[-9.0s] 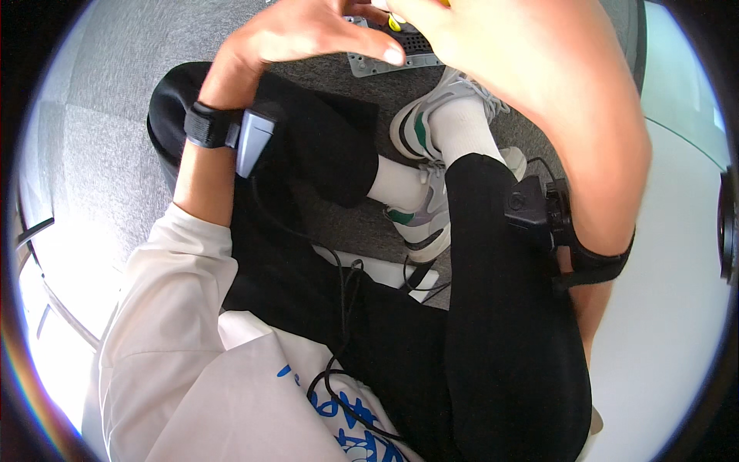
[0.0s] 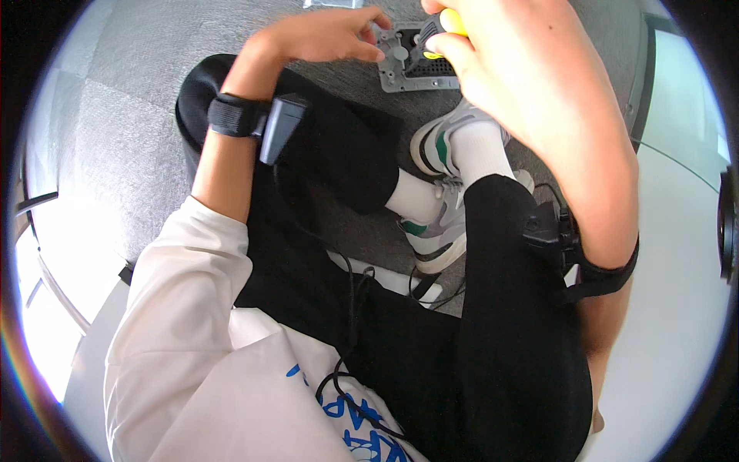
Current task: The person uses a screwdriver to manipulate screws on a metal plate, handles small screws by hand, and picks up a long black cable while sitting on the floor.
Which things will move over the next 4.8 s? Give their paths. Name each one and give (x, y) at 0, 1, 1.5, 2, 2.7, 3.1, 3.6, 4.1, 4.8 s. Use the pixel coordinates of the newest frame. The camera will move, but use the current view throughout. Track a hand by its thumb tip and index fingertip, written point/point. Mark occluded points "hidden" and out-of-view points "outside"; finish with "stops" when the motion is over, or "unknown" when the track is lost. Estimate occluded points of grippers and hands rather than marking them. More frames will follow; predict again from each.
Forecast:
black and yellow screwdriver: (430, 40) (428, 54) (432, 59) (426, 53) (442, 64) (445, 68) (441, 64) (525, 81) (510, 93)
left hand: (380, 54)/(381, 32) (398, 90)/(385, 80) (402, 89)/(384, 82) (406, 90)/(380, 71) (410, 89)/(375, 73) (407, 90)/(374, 72) (408, 89)/(378, 68) (407, 88)/(383, 72) (408, 86)/(387, 74)
right hand: (440, 32)/(462, 27) (446, 60)/(444, 38) (423, 60)/(457, 62) (459, 64)/(434, 49) (467, 78)/(458, 62) (469, 89)/(454, 70) (462, 89)/(453, 82) (536, 100)/(534, 72) (526, 113)/(525, 87)

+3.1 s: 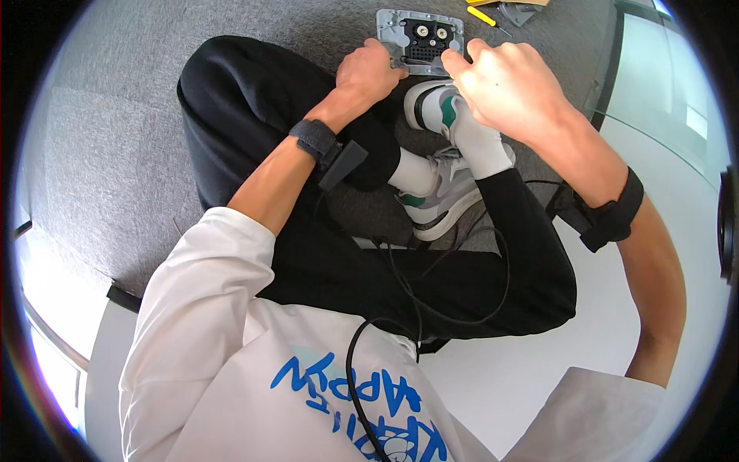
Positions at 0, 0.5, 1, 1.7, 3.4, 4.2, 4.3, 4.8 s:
black and yellow screwdriver: (458, 62) (453, 58) (527, 80) (506, 85) (502, 65) (501, 78) (504, 77) (510, 66)
left hand: (403, 75)/(370, 56) (402, 73)/(371, 53) (400, 72)/(373, 56) (401, 70)/(378, 58) (403, 68)/(384, 66) stops
right hand: (478, 82)/(467, 66) (470, 82)/(462, 75) (535, 96)/(535, 73) (519, 103)/(520, 81) (500, 70)/(518, 66) (507, 86)/(510, 93) (511, 82)/(515, 77) (535, 80)/(518, 59)

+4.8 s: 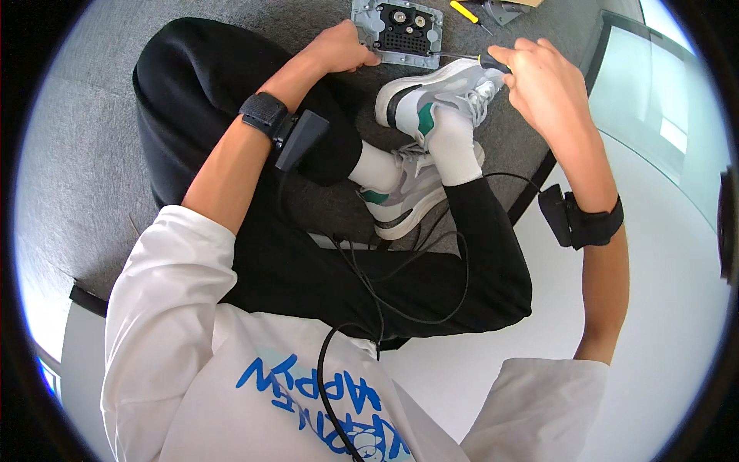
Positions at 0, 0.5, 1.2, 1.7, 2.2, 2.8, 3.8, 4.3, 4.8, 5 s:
left hand: (375, 59)/(356, 59) (374, 57)/(354, 59) (378, 59)/(359, 60) (378, 59)/(360, 60) (374, 58)/(370, 50) (371, 58)/(370, 50) (374, 57)/(374, 50) (379, 60)/(363, 60) stops
right hand: (513, 77)/(498, 54) (500, 81)/(488, 56) (499, 55)/(513, 23) (506, 42)/(529, 30) (531, 52)/(546, 39) (521, 60)/(537, 39) (516, 70)/(527, 42) (507, 49)/(528, 26) (506, 54)/(529, 24) (505, 58)/(523, 30)

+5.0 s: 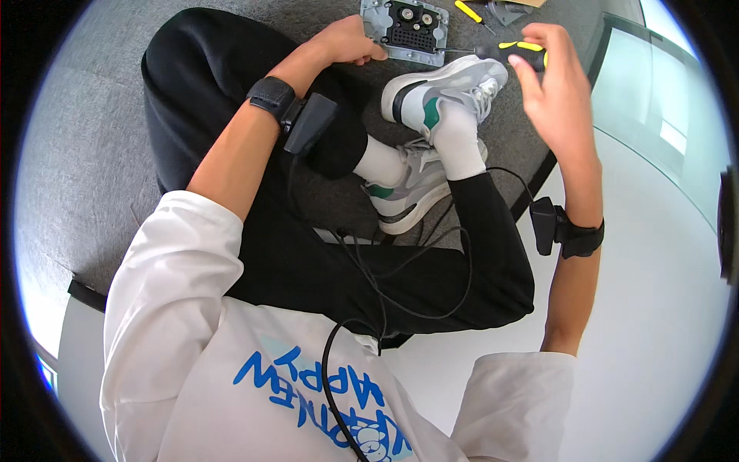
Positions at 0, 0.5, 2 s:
right hand: (510, 57)/(528, 30) (516, 55)/(534, 41) (526, 57)/(544, 44)

